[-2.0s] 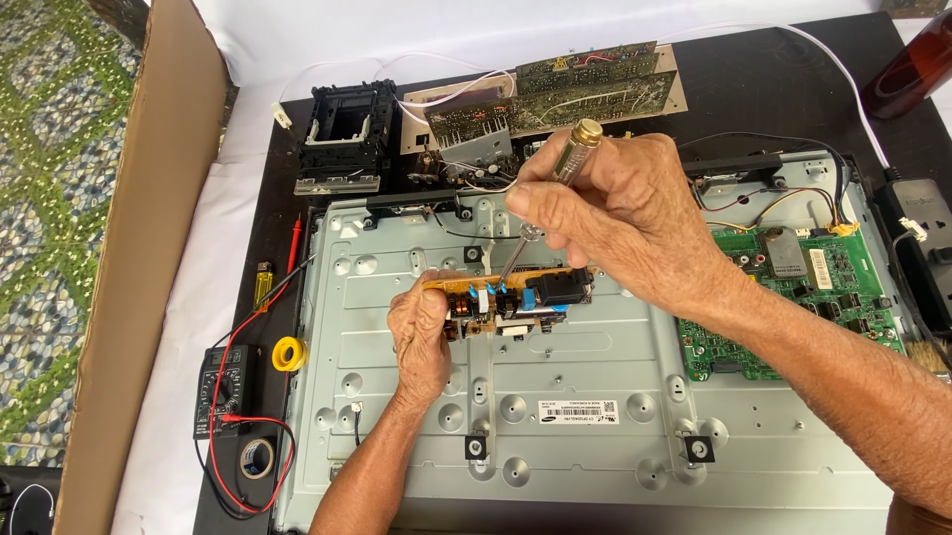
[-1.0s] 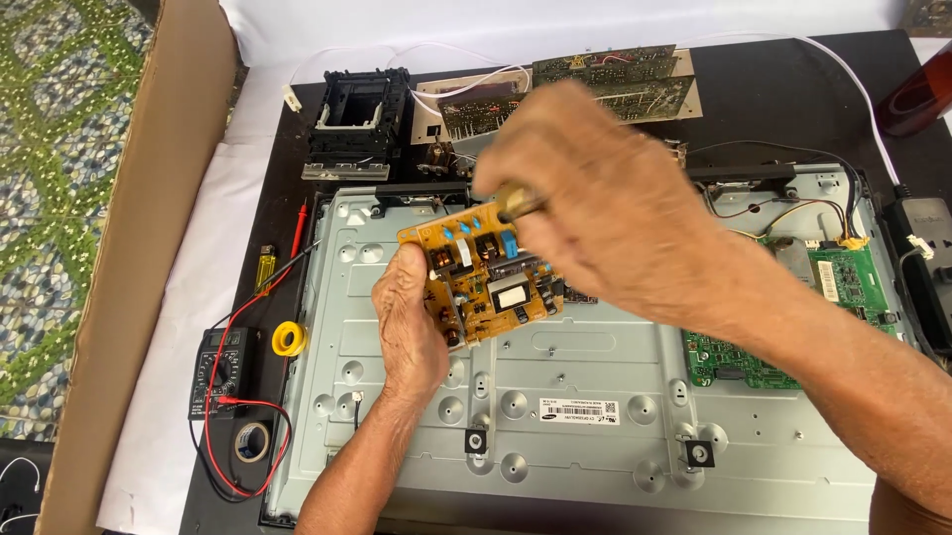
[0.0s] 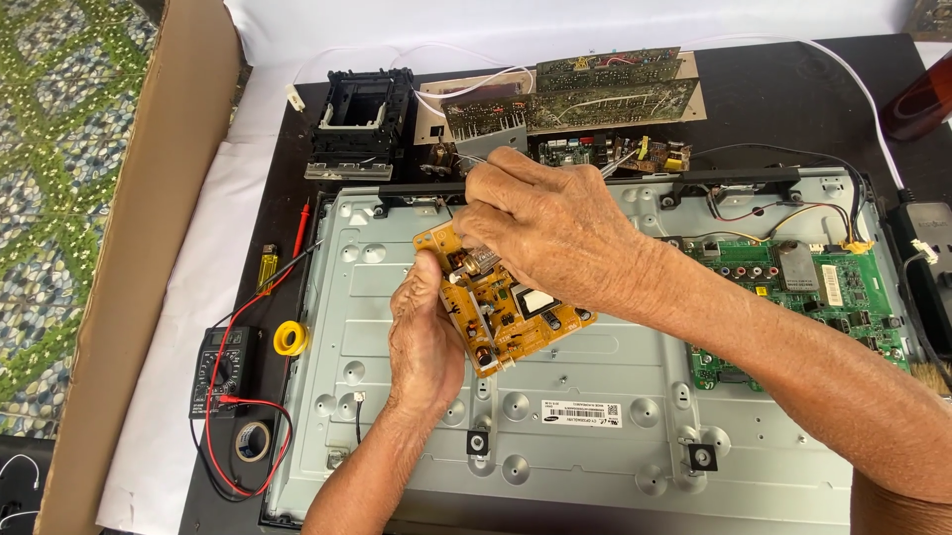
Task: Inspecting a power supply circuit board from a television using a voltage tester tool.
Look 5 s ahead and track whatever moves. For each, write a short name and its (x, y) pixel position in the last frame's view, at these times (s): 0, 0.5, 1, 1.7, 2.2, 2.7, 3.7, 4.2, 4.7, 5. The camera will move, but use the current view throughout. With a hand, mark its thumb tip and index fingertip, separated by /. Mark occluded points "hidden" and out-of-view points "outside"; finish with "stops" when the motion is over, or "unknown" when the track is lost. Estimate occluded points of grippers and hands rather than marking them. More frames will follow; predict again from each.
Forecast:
yellow and green power supply board: (501, 294) (504, 295) (499, 271) (509, 284) (502, 295) (506, 296) (506, 305) (514, 314) (517, 319) (520, 320)
voltage tester screwdriver with brass cap: (541, 220) (546, 222) (640, 220) (688, 277) (699, 295) (701, 302) (706, 309) (721, 323) (725, 330) (730, 333)
left hand: (422, 257)/(461, 236) (427, 262)/(465, 241) (444, 329)/(471, 270) (512, 394)/(523, 338) (518, 376)/(516, 378) (538, 383)/(538, 384) (524, 391)/(528, 397) (508, 411)/(508, 411) (510, 413)/(517, 419) (510, 412)/(519, 421)
right hand: (480, 197)/(487, 224) (467, 207)/(478, 215) (583, 175)/(528, 186) (610, 292)/(597, 298) (600, 302)/(594, 310) (597, 308)/(603, 324) (603, 322)/(602, 332) (614, 330)/(623, 345) (620, 342)/(622, 351) (618, 339)/(627, 354)

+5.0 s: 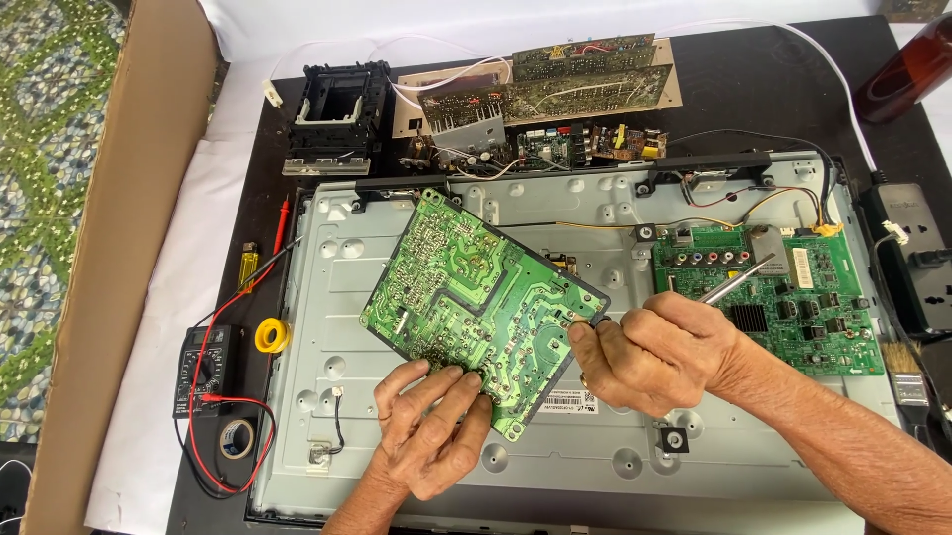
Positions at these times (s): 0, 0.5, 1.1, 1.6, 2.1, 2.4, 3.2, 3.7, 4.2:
yellow and green power supply board: (483, 311) (489, 316) (468, 339) (488, 397) (489, 381) (491, 378) (494, 375) (504, 374) (491, 332)
voltage tester screwdriver with brass cap: (683, 317) (689, 321) (666, 318) (685, 339) (658, 283) (658, 278) (664, 283) (674, 284) (682, 234)
left hand: (476, 402)/(485, 410) (487, 410)/(493, 411) (475, 439)/(478, 424) (415, 382)/(409, 321) (415, 398)/(401, 374) (416, 400)/(406, 381) (416, 397)/(409, 372) (415, 377)/(403, 341) (440, 336)/(453, 299)
right hand: (577, 326)/(587, 340) (581, 332)/(587, 341) (560, 327)/(566, 339) (588, 367)/(585, 367) (589, 313)/(576, 321) (591, 308)/(581, 315) (598, 313)/(585, 323) (603, 298)/(577, 312) (555, 211)/(552, 245)

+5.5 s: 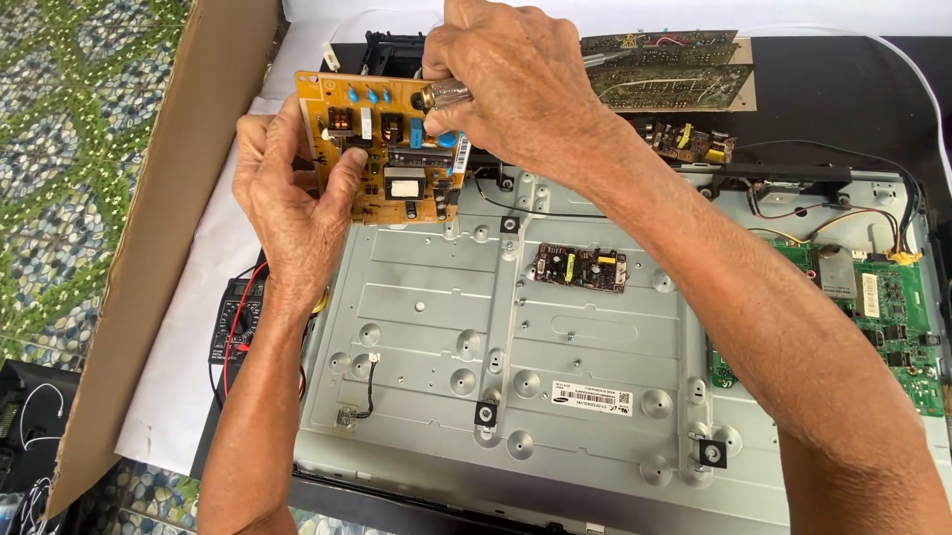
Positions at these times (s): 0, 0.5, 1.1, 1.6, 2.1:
yellow and green power supply board: (384, 147) (349, 152) (314, 180) (279, 203) (350, 234)
voltage tester screwdriver with brass cap: (513, 79) (500, 91) (675, 187) (684, 231) (690, 271)
left hand: (354, 149)/(301, 92) (296, 138)/(262, 96) (278, 161)/(267, 147) (249, 187)/(239, 177) (314, 207)/(320, 207)
right hand: (431, 131)/(447, 81) (423, 86)/(436, 43) (617, 192)/(622, 182) (638, 233)/(639, 224) (652, 271)/(653, 262)

